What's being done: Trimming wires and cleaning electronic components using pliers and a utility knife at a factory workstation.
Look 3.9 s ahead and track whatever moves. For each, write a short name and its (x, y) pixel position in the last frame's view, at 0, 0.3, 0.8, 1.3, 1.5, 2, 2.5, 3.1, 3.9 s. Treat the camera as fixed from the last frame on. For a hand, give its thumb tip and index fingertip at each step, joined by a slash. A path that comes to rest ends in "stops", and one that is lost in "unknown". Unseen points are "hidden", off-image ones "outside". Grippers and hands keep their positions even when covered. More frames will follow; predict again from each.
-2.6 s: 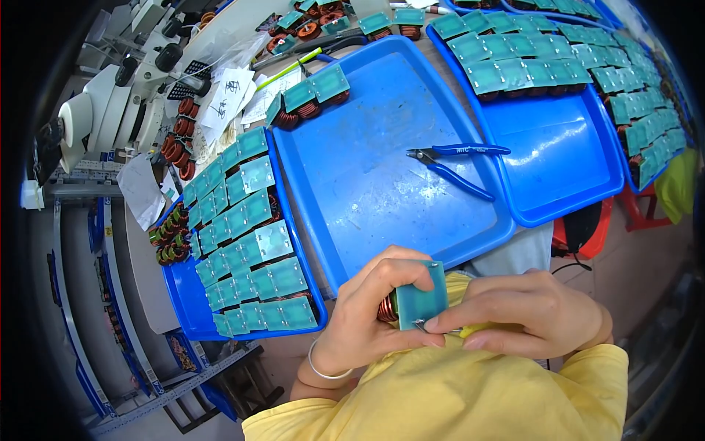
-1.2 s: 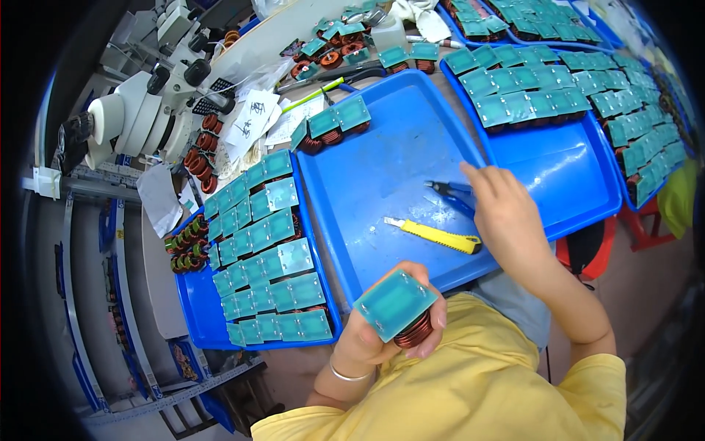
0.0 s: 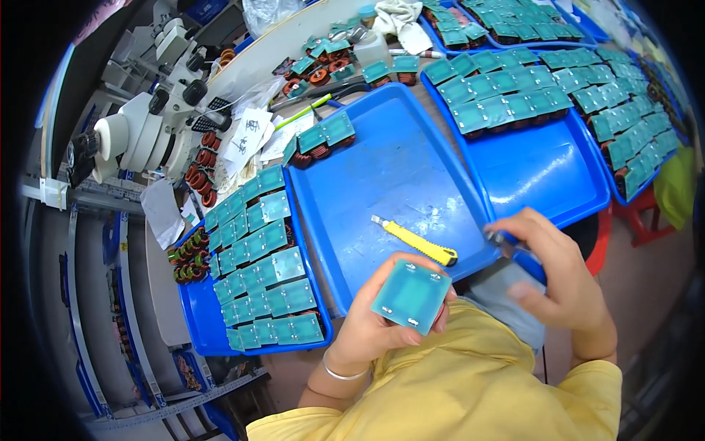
blue-handled cutting pliers: (515, 249) (510, 290) (522, 300) (520, 296) (519, 295) (517, 307) (516, 300) (506, 321) (502, 316)
green board with copper coil: (411, 297) (435, 319) (459, 333) (466, 325) (469, 321) (473, 332) (469, 316) (457, 304) (458, 299)
left hand: (422, 345)/(431, 263) (468, 367)/(433, 273) (485, 363)/(472, 290) (488, 359)/(480, 290) (490, 353)/(476, 285) (490, 364)/(482, 296) (490, 347)/(479, 283) (482, 346)/(459, 264) (481, 335)/(462, 264)
right hand: (508, 289)/(496, 232) (494, 322)/(518, 262) (512, 321)/(534, 273) (507, 319)/(530, 272) (504, 321)/(524, 272) (503, 328)/(525, 281) (499, 330)/(517, 280) (491, 351)/(513, 297) (490, 345)/(506, 294)

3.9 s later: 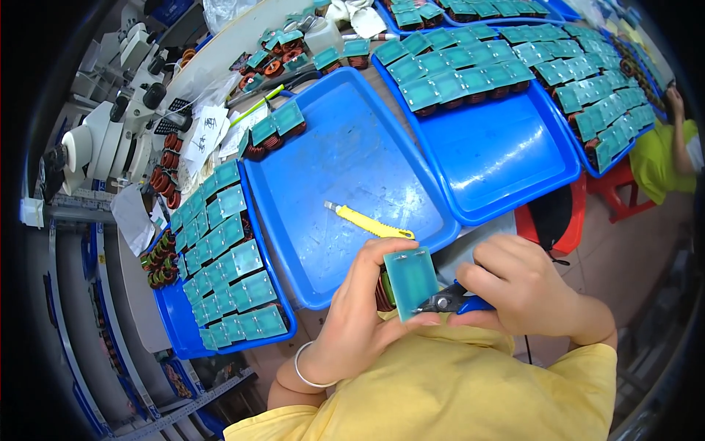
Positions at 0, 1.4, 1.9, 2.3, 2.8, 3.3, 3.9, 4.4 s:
blue-handled cutting pliers: (460, 300) (459, 236) (539, 107) (562, 110) (487, 190) (490, 220) (496, 226) (502, 252)
green board with copper coil: (411, 283) (458, 258) (534, 105) (530, 97) stops
green board with copper coil: (289, 118) (289, 118) (289, 118) (289, 123) (375, 233) (412, 283) (407, 251) (402, 260)
left hand: (440, 321)/(411, 245) (416, 242)/(457, 239) (302, 151)/(283, 121) (308, 138)/(282, 119) (358, 266)/(363, 189) (375, 295)/(432, 243) (412, 297)/(379, 214) (411, 314)/(375, 224)
right hand: (451, 330)/(464, 276) (469, 275)/(450, 217) (552, 117)/(542, 91) (558, 125)/(559, 98) (444, 242)/(437, 174) (446, 316)/(449, 224) (421, 287)/(456, 198) (420, 305)/(460, 222)

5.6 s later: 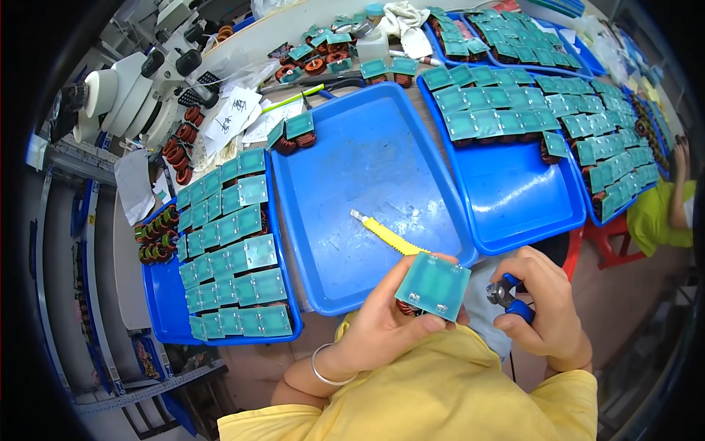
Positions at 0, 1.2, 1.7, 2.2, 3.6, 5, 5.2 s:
yellow utility knife: (394, 239) (400, 318) (409, 322) (414, 326) (416, 311) (446, 314) (441, 317)
blue-handled cutting pliers: (512, 301) (429, 204) stops
green board with copper coil: (433, 288) (357, 287) (372, 298) (376, 300) (373, 287) stops
left hand: (448, 319)/(447, 258) (381, 342)/(356, 277) (397, 354)/(375, 290) (402, 354)/(379, 294) (393, 322)/(370, 282) (400, 342)/(375, 282) (401, 344)/(373, 280)
right hand: (481, 328)/(500, 277) (404, 344)/(375, 319) (413, 349)/(384, 324) (419, 353)/(387, 328) (413, 330)/(389, 308) (429, 342)/(413, 309) (426, 348)/(416, 307)

